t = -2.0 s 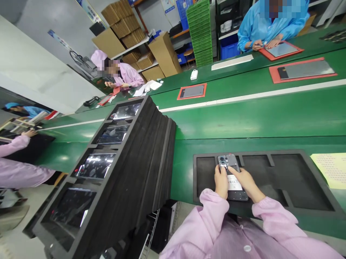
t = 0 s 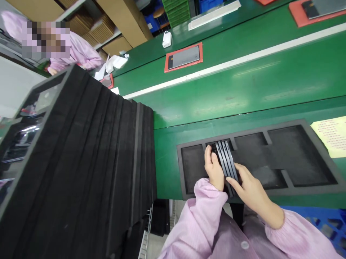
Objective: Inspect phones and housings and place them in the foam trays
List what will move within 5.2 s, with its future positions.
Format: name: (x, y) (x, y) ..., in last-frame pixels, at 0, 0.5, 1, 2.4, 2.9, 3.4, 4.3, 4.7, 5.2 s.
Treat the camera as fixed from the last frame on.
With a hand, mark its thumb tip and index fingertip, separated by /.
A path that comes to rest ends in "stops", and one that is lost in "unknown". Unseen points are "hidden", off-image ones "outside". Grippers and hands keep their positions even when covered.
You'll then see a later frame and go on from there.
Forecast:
black smartphone with screen film: (231, 167) (230, 167) (241, 183) (232, 192) (234, 195) (234, 194) (235, 197) stops
black smartphone with screen film: (228, 168) (227, 168) (239, 178) (231, 188) (233, 191) (232, 189) (234, 192) stops
black smartphone with screen film: (224, 168) (224, 169) (237, 173) (230, 184) (232, 186) stops
black smartphone with screen film: (221, 169) (221, 169) (234, 167) (227, 173) stops
left hand: (212, 148)/(211, 146) (219, 141)/(219, 142) (213, 179)/(221, 158) (221, 175)/(219, 170) (223, 177)/(220, 172) (225, 179)/(220, 172) (224, 180)/(220, 172) (225, 180)/(220, 172) (227, 185)/(223, 171)
right hand: (229, 176)/(228, 164) (237, 172)/(224, 165) (234, 183)/(231, 168) (232, 198)/(231, 177) (232, 199)/(231, 179) (232, 198)/(231, 178) (233, 201)/(232, 180) (232, 199)/(232, 180) (232, 195)/(234, 179)

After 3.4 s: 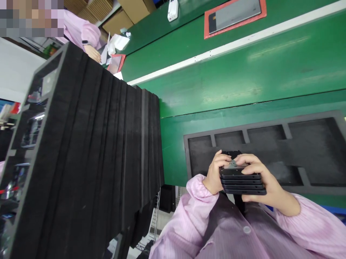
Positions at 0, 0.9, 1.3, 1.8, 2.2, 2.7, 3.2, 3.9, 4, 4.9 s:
black smartphone with screen film: (244, 191) (246, 194) (246, 195) (247, 194) (226, 156) (224, 163) (224, 163) (223, 164) (222, 163) (225, 156)
black smartphone with screen film: (243, 186) (244, 189) (244, 189) (246, 187) (231, 156) (229, 162) (228, 163) (227, 164) (227, 163) (231, 150)
black smartphone with screen film: (242, 181) (243, 184) (243, 184) (244, 182) (235, 156) (233, 161) (232, 162) (231, 163) (231, 162) (236, 148)
black smartphone with screen film: (238, 170) (238, 172) (239, 173) (238, 171) (240, 156) (237, 161) (237, 161) (235, 162) (236, 161) (241, 145)
left hand: (235, 174)/(230, 167) (233, 175)/(230, 167) (235, 175)/(230, 167) (236, 180)/(233, 166) (241, 167)/(241, 171) (226, 152)/(218, 163) (228, 152)/(216, 163) (225, 143)/(218, 157) (224, 140)/(218, 157) (243, 185)/(228, 174)
right hand: (243, 195)/(243, 176) (244, 198)/(244, 178) (243, 197)/(244, 177) (243, 192)/(246, 176) (244, 187)/(244, 183) (233, 151)/(241, 157) (229, 152)/(240, 155) (229, 142)/(238, 153) (229, 140)/(239, 152) (223, 152)/(238, 134)

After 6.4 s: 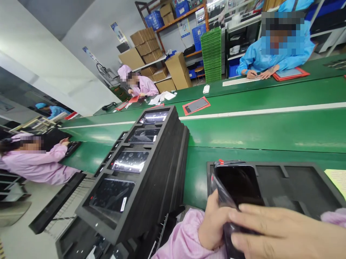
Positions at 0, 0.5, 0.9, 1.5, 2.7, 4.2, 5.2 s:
black smartphone with screen film: (243, 201) (238, 201) (231, 195) (313, 191) (312, 186) stops
black smartphone with screen film: hidden hidden hidden (243, 206) (254, 195) (241, 197) (277, 191)
black smartphone with screen film: hidden hidden hidden hidden hidden (220, 192) (267, 212)
left hand: (237, 211)/(236, 196) (223, 181)/(231, 176) (217, 180)/(226, 180) (237, 197)/(236, 187) (250, 198)/(246, 187) (223, 180)/(224, 180) (259, 216)/(257, 198)
right hand: outside/(242, 254) (232, 171)/(239, 179) (238, 189)/(235, 182) (322, 188)/(323, 191) (282, 236)/(257, 232) (246, 192)/(240, 190) (260, 161)/(252, 160)

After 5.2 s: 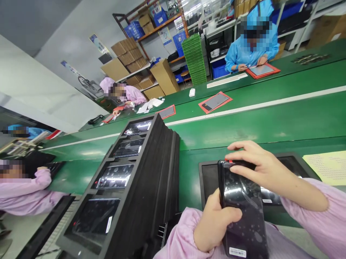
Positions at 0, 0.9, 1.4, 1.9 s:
black smartphone with screen film: (243, 209) (226, 201) (229, 181) (238, 186)
black smartphone with screen film: hidden hidden (198, 182) (212, 191)
left hand: (239, 214)/(238, 196) (213, 180)/(218, 173) (200, 178)/(197, 175) (214, 189)/(211, 182)
right hand: (232, 161)/(228, 160) (225, 174)/(231, 180) (229, 174)/(237, 177) (231, 173)/(238, 175)

